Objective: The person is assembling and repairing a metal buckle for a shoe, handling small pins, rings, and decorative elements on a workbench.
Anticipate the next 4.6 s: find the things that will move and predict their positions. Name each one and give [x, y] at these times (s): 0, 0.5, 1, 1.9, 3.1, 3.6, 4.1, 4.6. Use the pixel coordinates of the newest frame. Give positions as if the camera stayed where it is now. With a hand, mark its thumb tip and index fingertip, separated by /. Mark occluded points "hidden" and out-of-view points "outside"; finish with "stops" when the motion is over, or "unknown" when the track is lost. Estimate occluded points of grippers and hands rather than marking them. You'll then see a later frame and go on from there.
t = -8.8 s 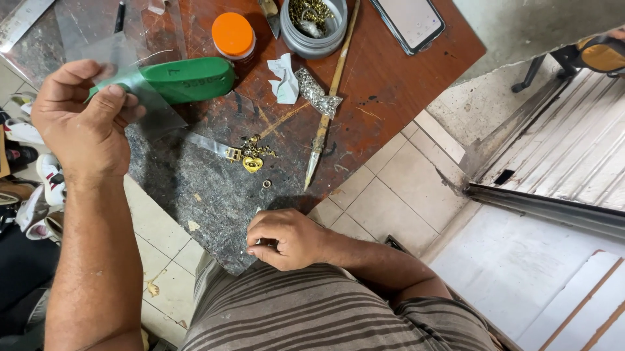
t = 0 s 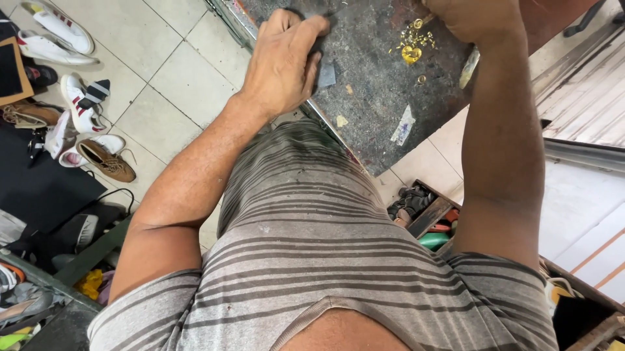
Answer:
wide clear plastic strap: [325, 66] [319, 53] [320, 54] [315, 34] [312, 21] [314, 21] [315, 21] outside
narrow clear strap with gold buckle: hidden hidden hidden hidden outside [365, 0] [365, 1] outside
left hand: [311, 52]/[322, 31] [314, 60]/[304, 10] [315, 42]/[295, 3] [298, 18]/[293, 34] [314, 25]/[305, 9] [314, 25]/[306, 14] [319, 25]/[301, 11] outside

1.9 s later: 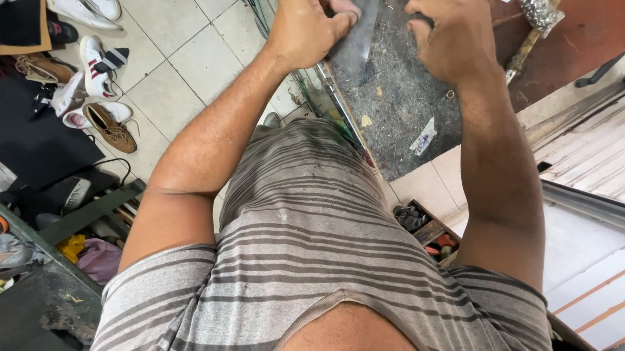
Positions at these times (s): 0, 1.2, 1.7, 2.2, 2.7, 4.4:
wide clear plastic strap: [359, 34] [361, 20] [362, 22] [363, 21] outside outside
narrow clear strap with gold buckle: hidden [418, 8] [416, 10] [417, 10] outside outside
left hand: [347, 16]/[340, 30] [362, 24]/[357, 8] [361, 26]/[356, 13] [365, 26]/[351, 10] outside outside
right hand: [412, 19]/[410, 20] [401, 7]/[404, 6] [398, 7]/[403, 9] [400, 5]/[403, 8] [453, 11]/[455, 11] outside/[505, 15]

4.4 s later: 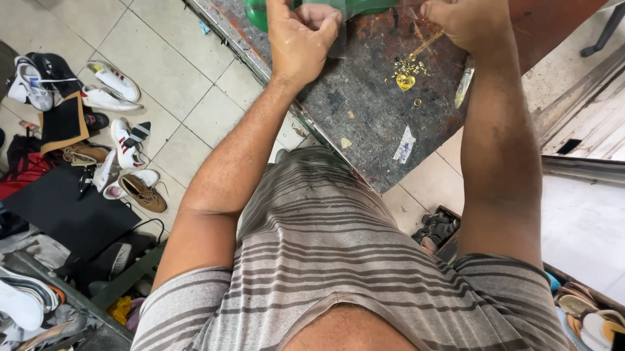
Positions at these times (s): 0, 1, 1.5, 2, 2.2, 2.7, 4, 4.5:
wide clear plastic strap: [330, 20] [333, 27] [337, 34] [341, 33] [339, 33] [325, 32] [331, 34] [324, 56]
narrow clear strap with gold buckle: [391, 10] [365, 36] [358, 21] [364, 21] [367, 21] [373, 21] [356, 26] hidden
left hand: [335, 15]/outside [343, 30]/[331, 14] [331, 22]/[340, 34] [331, 35]/[340, 45] [341, 32]/[345, 33] [333, 21]/[325, 34] [337, 25]/[331, 40] [316, 47]/[315, 44]
right hand: [424, 5]/[450, 18] [349, 39]/[359, 14] [370, 32]/[369, 47] [363, 35]/[378, 51] [362, 38]/[383, 51] [400, 39]/[408, 41] [367, 33]/[386, 46] [348, 45]/[347, 40]

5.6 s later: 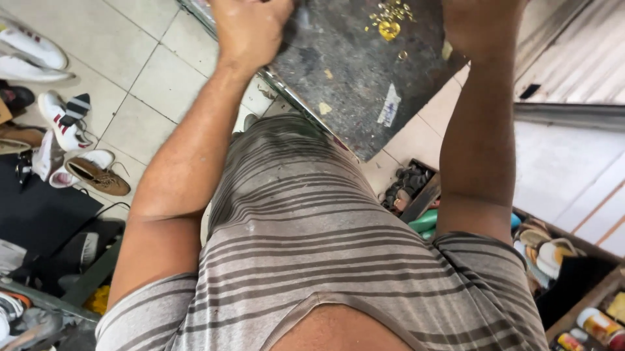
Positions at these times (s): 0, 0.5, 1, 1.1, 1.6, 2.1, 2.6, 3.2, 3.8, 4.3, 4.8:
wide clear plastic strap: [296, 16] [298, 15] [300, 14] [300, 14] [302, 11] [303, 13] [305, 13] [310, 13] [313, 13] [304, 4] [307, 23]
right hand: [450, 8]/[452, 13] [411, 26]/[411, 31] [382, 31]/[371, 31] [381, 35]/[366, 29] outside/[319, 1] outside outside outside outside outside [333, 28]/[330, 25]

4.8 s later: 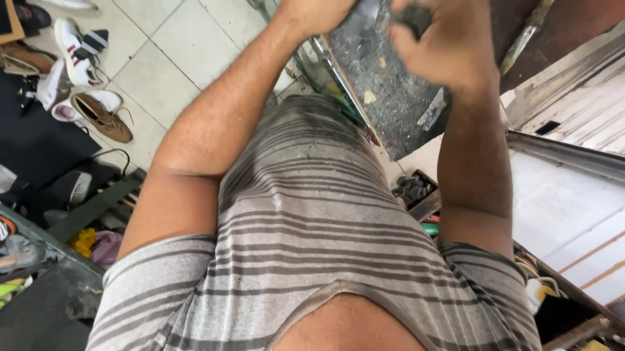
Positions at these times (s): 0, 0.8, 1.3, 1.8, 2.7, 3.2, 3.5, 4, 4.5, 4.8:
wide clear plastic strap: [366, 12] outside outside [377, 9] outside outside outside outside stops
left hand: outside/[333, 11] outside outside outside outside outside outside outside outside outside
right hand: [396, 22]/[393, 18] outside/[401, 5] outside outside outside outside/[402, 1] outside/[403, 3] outside outside outside

